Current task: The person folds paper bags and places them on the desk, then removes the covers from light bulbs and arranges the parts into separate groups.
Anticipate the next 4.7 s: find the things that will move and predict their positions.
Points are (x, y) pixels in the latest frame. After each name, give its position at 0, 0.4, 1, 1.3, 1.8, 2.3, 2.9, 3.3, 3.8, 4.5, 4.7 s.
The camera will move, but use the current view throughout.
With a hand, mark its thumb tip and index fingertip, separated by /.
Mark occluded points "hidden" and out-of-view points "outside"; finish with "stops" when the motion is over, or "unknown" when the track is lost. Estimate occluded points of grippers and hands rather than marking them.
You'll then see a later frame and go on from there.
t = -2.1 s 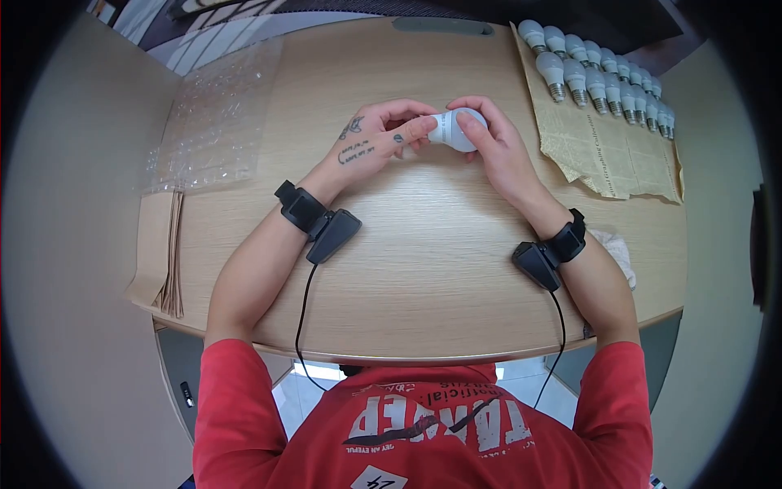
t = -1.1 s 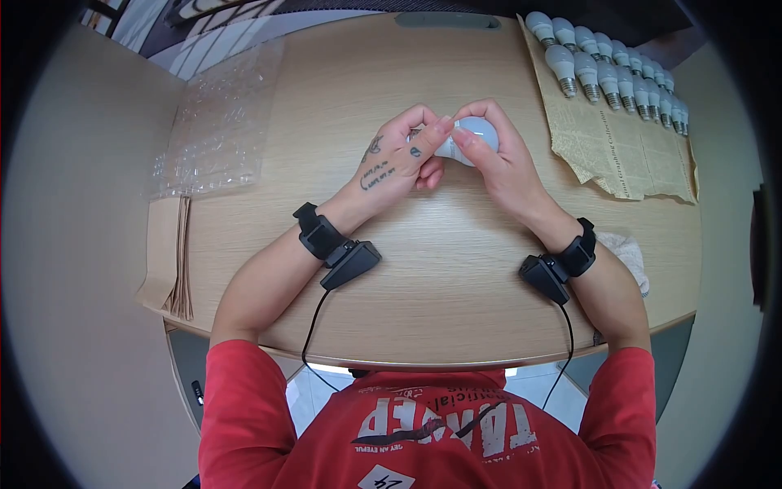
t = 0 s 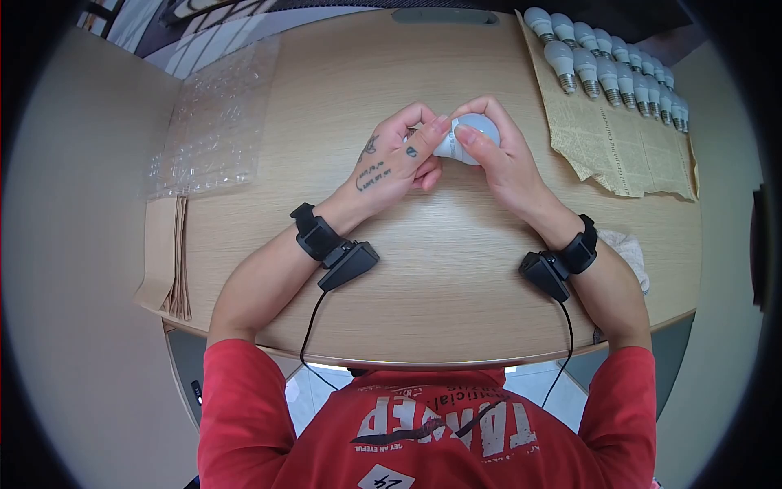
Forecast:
white bulb base with metal screw: (444, 142) (439, 141) (434, 133) (407, 104) (319, 42) stops
frosted bulb cover: (477, 137) (484, 137) (487, 130) (496, 118) (482, 109) (478, 108) (477, 109) (476, 108) (479, 105) (483, 34) (485, 37)
left hand: (438, 110)/(438, 138) (428, 102)/(438, 140) (428, 108)/(435, 126) (415, 93)/(412, 94) (330, 41)/(315, 36) (327, 40)/(311, 37) (327, 40)/(311, 40) (323, 27)/(299, 23) (476, 121)/(469, 76) (491, 40)/(468, 25) (493, 43)/(472, 25)
right hand: (451, 125)/(451, 119) (480, 112)/(458, 122) (475, 110)/(470, 108) (476, 105)/(481, 99) (461, 116)/(473, 82) (456, 120)/(484, 93) (455, 126)/(482, 91) (457, 127)/(479, 91) (466, 127)/(479, 85) (478, 120)/(491, 97) (479, 120)/(491, 99)

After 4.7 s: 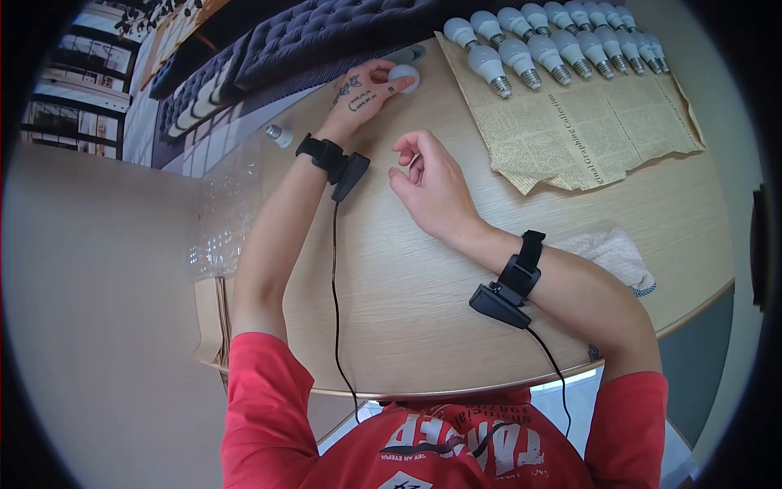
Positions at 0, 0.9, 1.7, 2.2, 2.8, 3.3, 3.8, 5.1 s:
white bulb base with metal screw: (497, 81) (497, 81) (497, 81) (500, 82) (421, 78) (344, 148) (348, 177) (358, 205)
frosted bulb cover: (483, 60) (483, 60) (483, 60) (482, 65) (403, 82) (379, 159) (383, 175) (393, 195)
left hand: (411, 82)/(393, 71) (306, 128)/(299, 110) (477, 80)/(503, 55) (477, 82)/(503, 60) (419, 101)/(415, 65) (359, 154)/(375, 149) (337, 162)/(369, 165) (358, 174)/(378, 198)
right hand: (395, 174)/(401, 150) (396, 175)/(400, 151) (404, 163)/(410, 146) (402, 163)/(407, 146) (401, 161)/(408, 147) (379, 178)/(393, 140) (372, 202)/(371, 160) (356, 216)/(372, 181)

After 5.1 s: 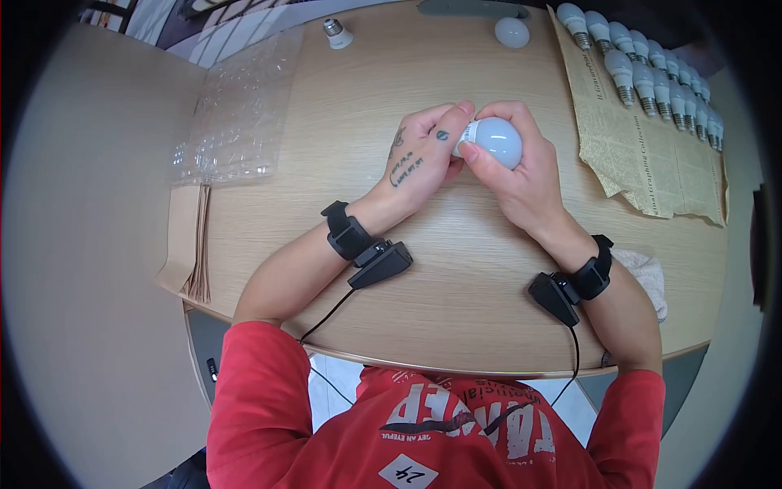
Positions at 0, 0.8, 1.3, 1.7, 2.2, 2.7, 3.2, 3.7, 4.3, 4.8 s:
white bulb base with metal screw: (466, 138) (466, 142) (459, 141) (416, 89) (333, 52) stops
frosted bulb cover: (497, 143) (503, 144) (507, 141) (510, 123) (493, 120) (489, 118) (490, 115) (498, 107) (478, 33) (479, 24)
left hand: (465, 103)/(473, 139) (459, 105)/(466, 140) (450, 98)/(460, 131) (418, 65)/(416, 78) (341, 44)/(320, 29) (341, 44)/(316, 25) (485, 116)/(475, 75) (501, 132)/(488, 85) (486, 43)/(462, 19) (488, 31)/(458, 9)
right hand: (459, 150)/(478, 118) (463, 151)/(479, 122) (476, 140)/(480, 122) (497, 112)/(493, 106) (472, 132)/(498, 101) (466, 138)/(487, 100) (469, 139)/(492, 101) (485, 134)/(509, 91) stops

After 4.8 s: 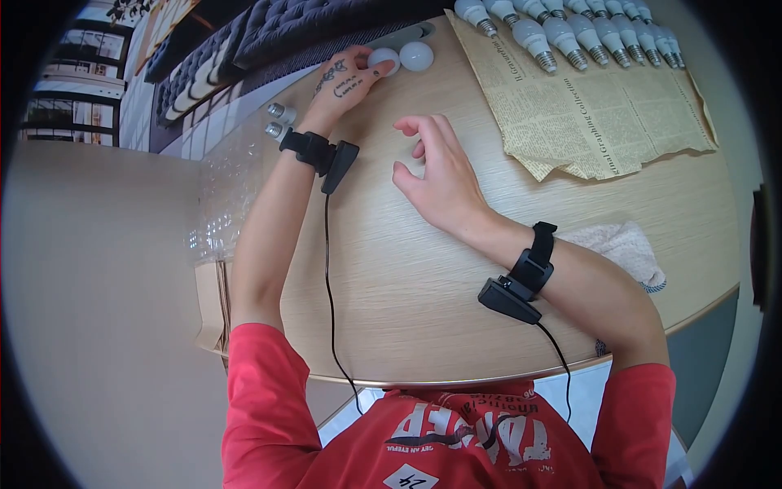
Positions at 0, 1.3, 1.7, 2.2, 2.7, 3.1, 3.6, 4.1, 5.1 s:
white bulb base with metal screw: (542, 56) (542, 56) (543, 58) (521, 49) (351, 103) (361, 158) (377, 177) (376, 184) (371, 190)
frosted bulb cover: (528, 33) (528, 33) (529, 36) (487, 41) (381, 128) (392, 145) (408, 166) (412, 172) (411, 173)
left hand: (392, 66)/(366, 54) (513, 54)/(533, 35) (527, 60)/(564, 54) (511, 61)/(528, 38) (365, 107)/(369, 103) (353, 150)/(363, 146) (358, 155)/(379, 169) (355, 160)/(370, 183) (343, 161)/(364, 180)
right hand: (400, 166)/(402, 127) (402, 165)/(399, 164) (421, 143)/(416, 146) (417, 147)/(415, 151) (412, 148)/(409, 145) (378, 154)/(389, 132) (367, 185)/(386, 155) (365, 190)/(383, 163) (371, 178)/(379, 166)

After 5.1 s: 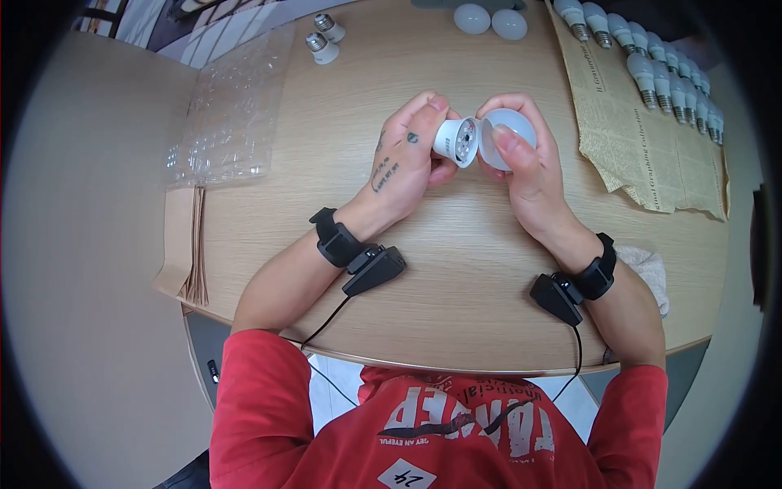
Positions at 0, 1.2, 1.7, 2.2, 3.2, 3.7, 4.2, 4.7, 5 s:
white bulb base with metal screw: (456, 141) (360, 21) stops
frosted bulb cover: (507, 138) (485, 117) (480, 115) (494, 99) (511, 58) (514, 53) (516, 45) stops
left hand: (438, 96)/(451, 126) (363, 18)/(352, 3) (357, 21)/(347, 6) (458, 86)/(477, 35) (516, 82)/(514, 43) (508, 70)/(515, 38) (522, 64)/(517, 28) (528, 60)/(519, 19) (565, 36)/(573, 13)
right hand: (490, 128)/(482, 118) (472, 124)/(489, 95) (469, 127)/(482, 94) (481, 115)/(502, 80) (519, 105)/(554, 70) (516, 108)/(541, 74) (515, 109)/(537, 76) (512, 118)/(513, 108) (501, 127)/(497, 133)

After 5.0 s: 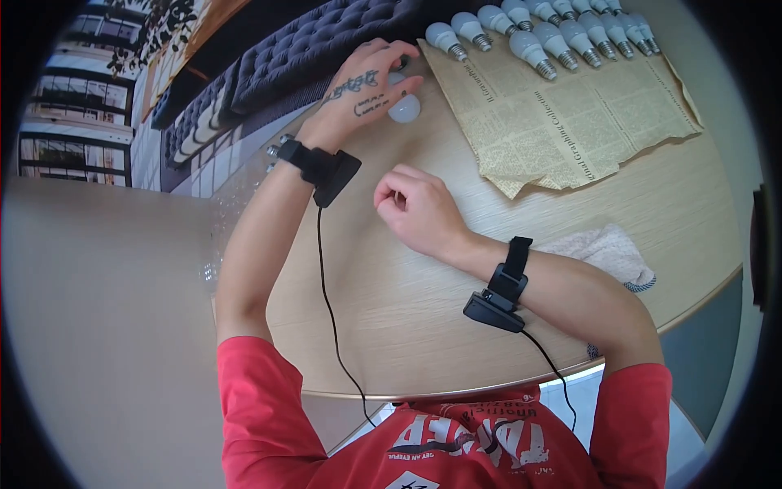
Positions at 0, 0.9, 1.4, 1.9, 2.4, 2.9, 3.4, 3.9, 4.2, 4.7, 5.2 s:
white bulb base with metal screw: (455, 49) (457, 44) (448, 52) (372, 85) (355, 181) (366, 195) (367, 202) (358, 204) (358, 199) (298, 167) (297, 163)
frosted bulb cover: (439, 35) hidden hidden (404, 85) (388, 172) (391, 185) (391, 190) (390, 189) (393, 184) (385, 188) (376, 192)
left hand: (418, 82)/(415, 54) (453, 59)/(465, 48) (450, 58)/(452, 39) (348, 85)/(355, 74) (327, 183)/(339, 171) (348, 181)/(368, 187) (349, 184)/(359, 199) (329, 181)/(354, 199) (329, 180)/(353, 193) (299, 164)/(290, 158) (293, 163)/(286, 152)
right hand: (386, 198)/(386, 203) (389, 196)/(385, 198) (389, 197)/(387, 199) (390, 178)/(389, 172) (386, 159)/(386, 152) (362, 187)/(377, 174) (357, 200)/(375, 180) (362, 187)/(371, 184) (365, 182)/(374, 180) (359, 192)/(372, 180) (351, 209)/(376, 173)

